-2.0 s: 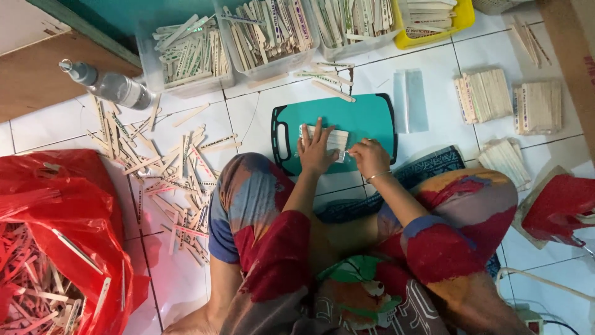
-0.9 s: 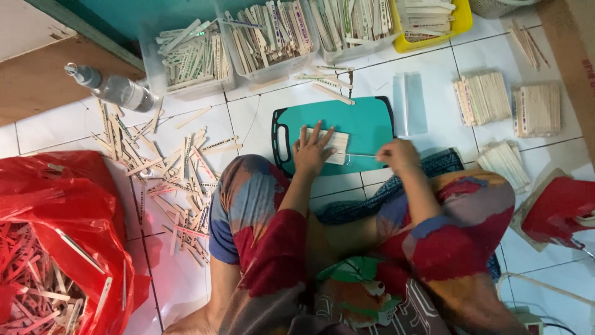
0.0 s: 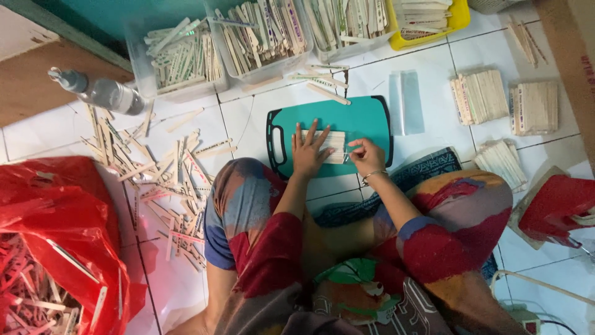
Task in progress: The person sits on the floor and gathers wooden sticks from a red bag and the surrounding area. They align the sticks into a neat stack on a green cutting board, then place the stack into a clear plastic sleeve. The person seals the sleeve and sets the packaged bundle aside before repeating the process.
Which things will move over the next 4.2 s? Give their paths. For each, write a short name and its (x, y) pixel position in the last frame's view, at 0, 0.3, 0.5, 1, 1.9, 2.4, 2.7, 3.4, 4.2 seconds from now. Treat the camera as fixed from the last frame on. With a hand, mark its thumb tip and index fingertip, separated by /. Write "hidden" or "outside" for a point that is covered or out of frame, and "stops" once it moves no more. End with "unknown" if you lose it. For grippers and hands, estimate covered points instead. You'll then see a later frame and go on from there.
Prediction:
clear plastic sleeve of wooden sticks: (330, 146) (330, 146) (337, 144) (341, 200) (347, 204) (344, 199) (348, 199) (347, 191) (354, 186)
left hand: (334, 151)/(331, 129) (338, 169)/(330, 128) (340, 166)/(327, 132) (338, 196)/(337, 194) (341, 194)/(340, 192) (337, 187)/(336, 191) (343, 188)/(340, 192) (341, 187)/(337, 180) (338, 176)/(340, 173)
right hand: (352, 154)/(350, 145) (346, 152)/(349, 140) (345, 150)/(357, 138) (352, 198)/(355, 195) (356, 197)/(358, 194) (356, 193)/(359, 192) (355, 191)/(357, 190) (354, 184)/(358, 179) (370, 175)/(375, 169)

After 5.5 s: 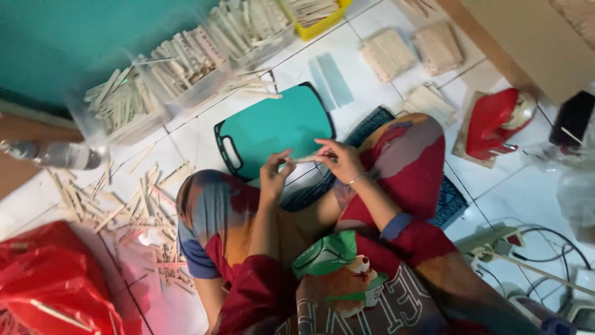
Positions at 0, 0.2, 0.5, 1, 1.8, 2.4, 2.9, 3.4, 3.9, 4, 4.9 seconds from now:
clear plastic sleeve of wooden sticks: (304, 160) (302, 159) (302, 160) (310, 160) (307, 162) (306, 160) (300, 164) (296, 157) (294, 162) (293, 159) (299, 149)
left hand: (294, 164)/(290, 153) (295, 162)/(295, 158) (299, 160)/(297, 159) (303, 161)/(302, 155) (300, 166)/(301, 162) (300, 163)/(301, 157) (299, 162)/(294, 157) (301, 160)/(290, 157) (297, 157)/(281, 157) (292, 154)/(276, 154) (291, 154)/(286, 155)
right hand: (314, 156)/(314, 145) (317, 154)/(311, 155) (320, 157)/(314, 158) (312, 159)/(313, 155) (492, 128)/(515, 124) (501, 151)/(515, 152) (498, 163)/(499, 167) (326, 151)/(340, 124) (302, 151)/(320, 131) (302, 153)/(321, 136) (326, 154)/(333, 151)

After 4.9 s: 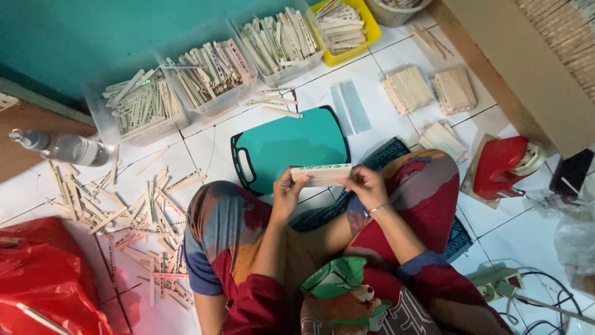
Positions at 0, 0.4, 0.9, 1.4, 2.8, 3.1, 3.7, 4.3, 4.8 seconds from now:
clear plastic sleeve of wooden sticks: (321, 175) (326, 181) (453, 130) (436, 138) (439, 142) (439, 142) hidden hidden hidden
bunch of loose wooden sticks: (144, 212) (144, 212) (144, 212) (144, 212) (144, 212) (144, 212) (144, 212) (148, 226) (156, 207)
left hand: (307, 177)/(302, 178) (319, 178)/(317, 172) (314, 174)/(311, 169) (316, 175)/(313, 169) (293, 186)/(292, 181) (217, 242)/(214, 234) (207, 285)/(165, 282) (155, 234)/(121, 236) (116, 179)/(64, 186)
right hand: (341, 181)/(349, 178) (333, 200)/(328, 162) (445, 141)/(471, 121) (436, 145)/(443, 132) (424, 133)/(442, 107) (351, 114)/(355, 99) (206, 217)/(193, 212) (208, 233)/(173, 199) (205, 222)/(176, 193)

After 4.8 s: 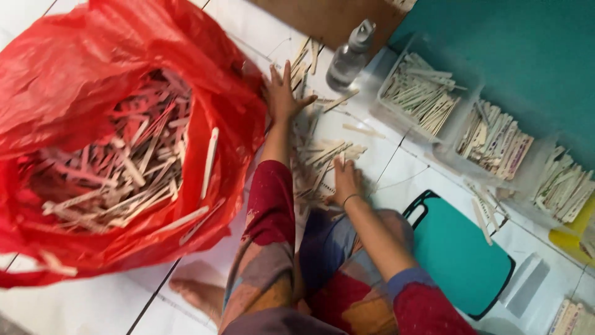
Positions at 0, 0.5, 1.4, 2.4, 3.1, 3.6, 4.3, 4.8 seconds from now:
bunch of loose wooden sticks: (318, 154) (314, 161) (298, 173) (307, 149) (301, 178) (288, 178) (302, 187) (315, 193)
left hand: (317, 100)/(289, 63) (307, 177)/(307, 149) (302, 200)/(277, 150) (291, 184)/(286, 164) (313, 185)/(303, 155) (298, 190)/(290, 179) (321, 171)/(312, 164) (327, 194)/(321, 179)
right hand: (324, 202)/(335, 159) (323, 190)/(327, 153) (308, 187)/(307, 149) (317, 174)/(322, 160) (305, 169)/(299, 160) (356, 146)/(364, 127) (344, 165)/(341, 157) (310, 190)/(317, 161)

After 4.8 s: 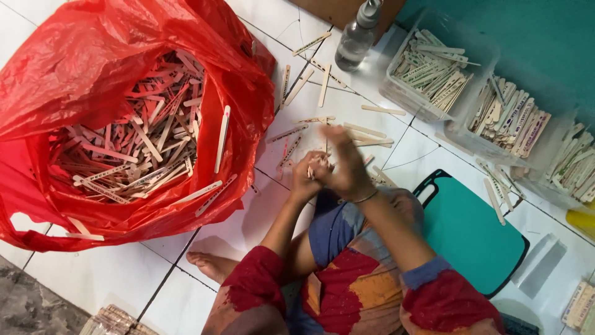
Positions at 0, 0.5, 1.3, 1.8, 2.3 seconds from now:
bunch of loose wooden sticks: (318, 167) (296, 164) (295, 164) (294, 160) (354, 174)
left hand: (331, 172)/(325, 157) (317, 158)/(305, 149) (307, 171)/(297, 157) (310, 160)/(299, 156) (367, 164)/(364, 153)
right hand: (312, 162)/(319, 134) (304, 166)/(316, 135) (290, 175)/(289, 158) (300, 169)/(306, 139) (460, 200)/(473, 186)

